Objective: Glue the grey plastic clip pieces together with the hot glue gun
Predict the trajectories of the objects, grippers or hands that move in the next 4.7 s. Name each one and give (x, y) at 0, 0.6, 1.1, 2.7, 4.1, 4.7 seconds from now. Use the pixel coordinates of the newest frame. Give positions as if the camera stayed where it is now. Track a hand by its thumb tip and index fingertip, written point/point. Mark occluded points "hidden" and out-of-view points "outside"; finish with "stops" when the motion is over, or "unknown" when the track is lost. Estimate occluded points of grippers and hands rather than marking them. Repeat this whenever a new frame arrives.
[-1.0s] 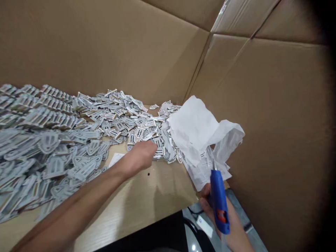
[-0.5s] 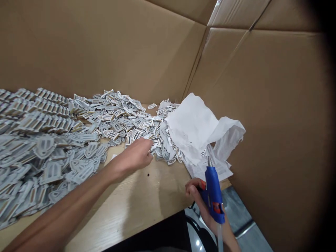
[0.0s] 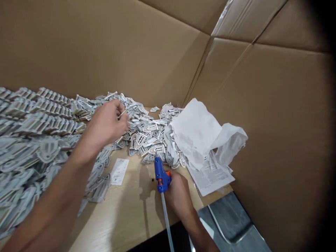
blue hot glue gun: (161, 175) (197, 135) (176, 118) (174, 135) (166, 140) (166, 139)
grey arched plastic clip piece: (122, 114) (133, 106) (134, 117) (156, 134) (148, 127) (148, 127)
left hand: (130, 117)/(125, 116) (146, 113)/(140, 112) (149, 123)/(144, 130) (156, 141)/(161, 135) (152, 125)/(151, 123) (152, 133)/(151, 123)
right hand: (161, 184)/(161, 182) (170, 144)/(173, 148) (150, 130)/(154, 137) (162, 134)/(163, 138) (157, 140)/(157, 137) (157, 138)/(157, 141)

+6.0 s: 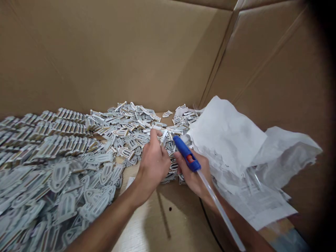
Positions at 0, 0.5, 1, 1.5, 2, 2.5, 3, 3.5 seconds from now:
blue hot glue gun: (186, 153) (192, 152) (188, 155) (187, 155) (187, 156) (184, 156) (182, 159) (192, 159)
grey arched plastic clip piece: (164, 138) (156, 137) (161, 141) (160, 140) (160, 140) (160, 141) (159, 144) (110, 137)
left hand: (166, 150)/(164, 138) (162, 136)/(158, 142) (165, 142)/(163, 145) (163, 142)/(160, 146) (163, 143)/(160, 146) (162, 143)/(159, 146) (162, 144)/(158, 147) (112, 142)/(106, 150)
right hand: (175, 154)/(179, 162) (182, 154)/(186, 162) (178, 155)/(190, 166) (177, 156)/(186, 167) (177, 157)/(187, 168) (174, 158)/(188, 168) (172, 162)/(183, 168) (179, 158)/(185, 165)

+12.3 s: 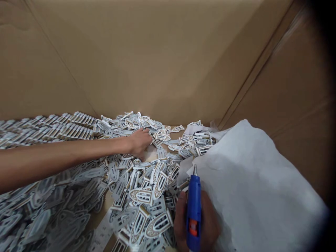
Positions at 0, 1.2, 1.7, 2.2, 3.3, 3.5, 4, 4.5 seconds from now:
left hand: (144, 161)/(144, 150) (152, 157)/(155, 148) (156, 158)/(163, 148) (150, 159)/(158, 163) (146, 150)/(151, 150) (151, 152)/(156, 149) (171, 153)/(159, 153) (166, 157)/(160, 149)

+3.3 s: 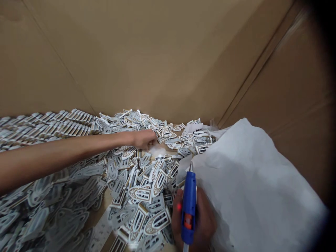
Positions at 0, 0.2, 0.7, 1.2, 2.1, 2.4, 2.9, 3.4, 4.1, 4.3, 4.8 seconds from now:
left hand: (145, 148)/(150, 149) (151, 151)/(155, 148) (170, 152)/(158, 151) (166, 155)/(159, 148) (157, 152)/(162, 144) (162, 154)/(164, 144) (162, 155)/(165, 144) (161, 151)/(164, 144) (162, 148)/(164, 144) (161, 154)/(167, 145) (158, 150)/(164, 151)
right hand: (181, 194)/(183, 204) (181, 195)/(183, 202) (180, 195)/(183, 195) (179, 196)/(183, 194) (181, 195)/(182, 198) (182, 196)/(182, 204) stops

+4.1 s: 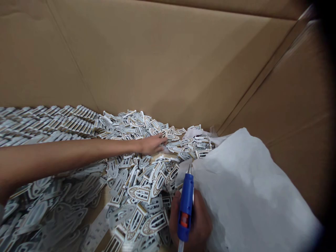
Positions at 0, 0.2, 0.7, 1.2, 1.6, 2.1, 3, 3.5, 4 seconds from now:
left hand: (163, 150)/(165, 146) (161, 155)/(167, 147) (159, 151)/(164, 153) (164, 153)/(164, 150) (171, 156)/(163, 152) (174, 156)/(163, 150) (157, 154)/(166, 153) (159, 153)/(164, 155) (160, 152)/(165, 153)

